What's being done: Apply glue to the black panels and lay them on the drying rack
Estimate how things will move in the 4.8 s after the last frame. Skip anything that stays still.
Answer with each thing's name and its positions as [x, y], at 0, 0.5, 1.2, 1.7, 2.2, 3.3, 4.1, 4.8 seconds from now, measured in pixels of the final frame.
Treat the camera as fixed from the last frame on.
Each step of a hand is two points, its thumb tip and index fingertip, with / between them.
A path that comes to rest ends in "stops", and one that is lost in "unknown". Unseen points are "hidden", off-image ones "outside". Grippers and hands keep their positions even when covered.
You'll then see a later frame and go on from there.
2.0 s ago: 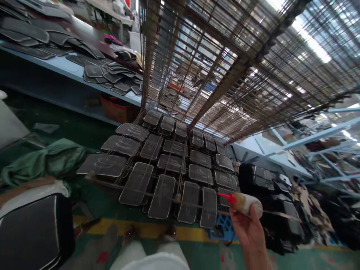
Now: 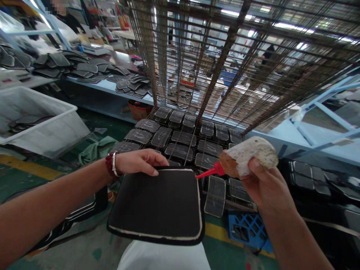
glue bottle with red nozzle: [246, 158] [253, 172] [255, 171] [238, 172] [221, 179] [231, 170] [206, 186] [201, 180]
black panel with pale edging: [157, 204] [158, 196] [162, 187] [163, 184] [161, 176] [167, 160] [168, 157] [161, 154]
left hand: [160, 178]/[170, 176] [157, 173]/[168, 170] [155, 164]/[161, 157] [158, 162]/[160, 154] [156, 157]/[158, 151] [150, 160]/[153, 153] [150, 158]/[152, 151] [144, 158]/[145, 150]
right hand: [251, 158]/[249, 151] [259, 174]/[255, 156] [263, 169]/[262, 161] [242, 170]/[243, 164] [223, 180]/[226, 168] [231, 171]/[241, 163] [207, 190]/[218, 176] [208, 178]/[211, 169]

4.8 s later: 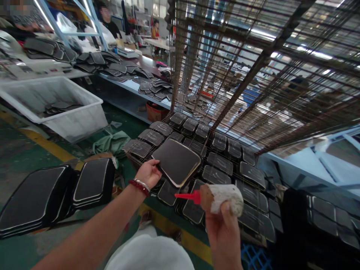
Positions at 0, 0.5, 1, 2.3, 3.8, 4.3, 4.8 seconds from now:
glue bottle with red nozzle: [218, 199] [200, 195] [209, 199] [268, 197] [239, 208] [236, 211] [211, 197]
black panel with pale edging: [177, 161] [187, 161] [181, 173] [170, 189] [174, 182] [174, 171] [175, 166]
left hand: [160, 162]/[162, 155] [182, 172]/[185, 168] [163, 188]/[166, 182] [162, 167]/[176, 159] [170, 166]/[180, 160] [168, 158]/[175, 153] [167, 161]/[172, 154]
right hand: [228, 199]/[229, 189] [211, 193]/[205, 185] [222, 195]/[211, 184] [276, 198]/[272, 186] [243, 210]/[246, 194] [241, 214]/[248, 197] [222, 195]/[219, 188]

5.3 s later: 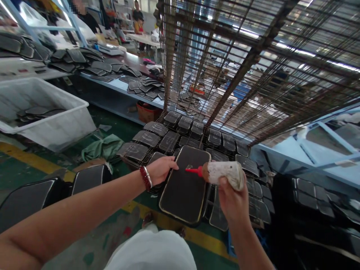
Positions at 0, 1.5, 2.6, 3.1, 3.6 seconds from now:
glue bottle with red nozzle: [221, 173] [319, 218] hidden hidden outside
black panel with pale edging: [186, 184] [187, 165] [264, 183] [260, 182] [260, 183]
left hand: [179, 171]/[182, 164] [177, 161]/[178, 156] [253, 187]/[253, 187] [250, 184]/[249, 185] [250, 184]/[249, 185]
right hand: [221, 178]/[231, 167] [335, 226]/[319, 210] unknown

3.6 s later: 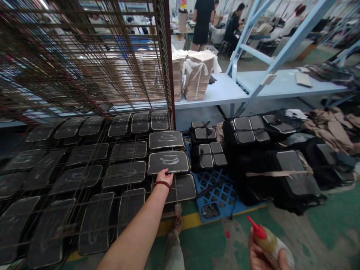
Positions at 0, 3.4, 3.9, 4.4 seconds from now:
glue bottle with red nozzle: [271, 246] outside outside hidden
black panel with pale edging: [168, 162] [160, 164] stops
right hand: [278, 245]/[269, 239] outside unknown

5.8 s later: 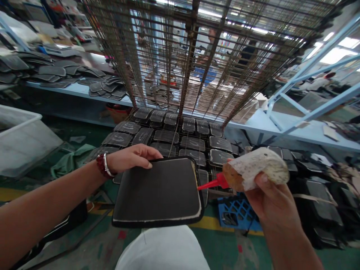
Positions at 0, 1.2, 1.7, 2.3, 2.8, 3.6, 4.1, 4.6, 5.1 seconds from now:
glue bottle with red nozzle: [254, 170] [239, 175] [220, 183] [212, 189] [228, 173] [207, 187] [204, 177] [181, 180] [191, 184]
black panel with pale edging: [158, 191] [164, 183] [163, 176] [157, 167] [164, 163] [163, 161] [157, 155] [165, 157] [162, 171]
left hand: [153, 170]/[164, 166] [155, 165]/[159, 157] [154, 160]/[157, 153] [147, 155]/[146, 148] [146, 165]/[148, 157] [146, 165]/[147, 156] [143, 163]/[141, 157] [166, 167]/[165, 170] [123, 195]/[126, 193]
right hand: [261, 172]/[258, 153] [242, 173]/[245, 166] [222, 183]/[225, 171] [211, 192]/[219, 173] [228, 174]/[238, 164] [207, 190]/[215, 175] [210, 174]/[209, 167] [187, 177]/[184, 172] [193, 176]/[189, 171]

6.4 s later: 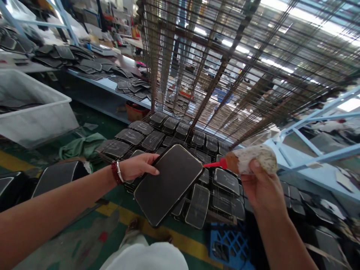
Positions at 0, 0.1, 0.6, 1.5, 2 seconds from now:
glue bottle with red nozzle: [249, 161] [247, 162] [245, 166] [229, 197] [227, 212]
left hand: [159, 176]/[169, 167] [160, 175]/[169, 166] [164, 173]/[173, 165] [165, 171]/[171, 164] [162, 166]/[168, 161]
right hand: [252, 159]/[256, 150] [251, 160]/[254, 151] [248, 164]/[250, 158] [230, 199]/[235, 183] [228, 216]/[231, 195]

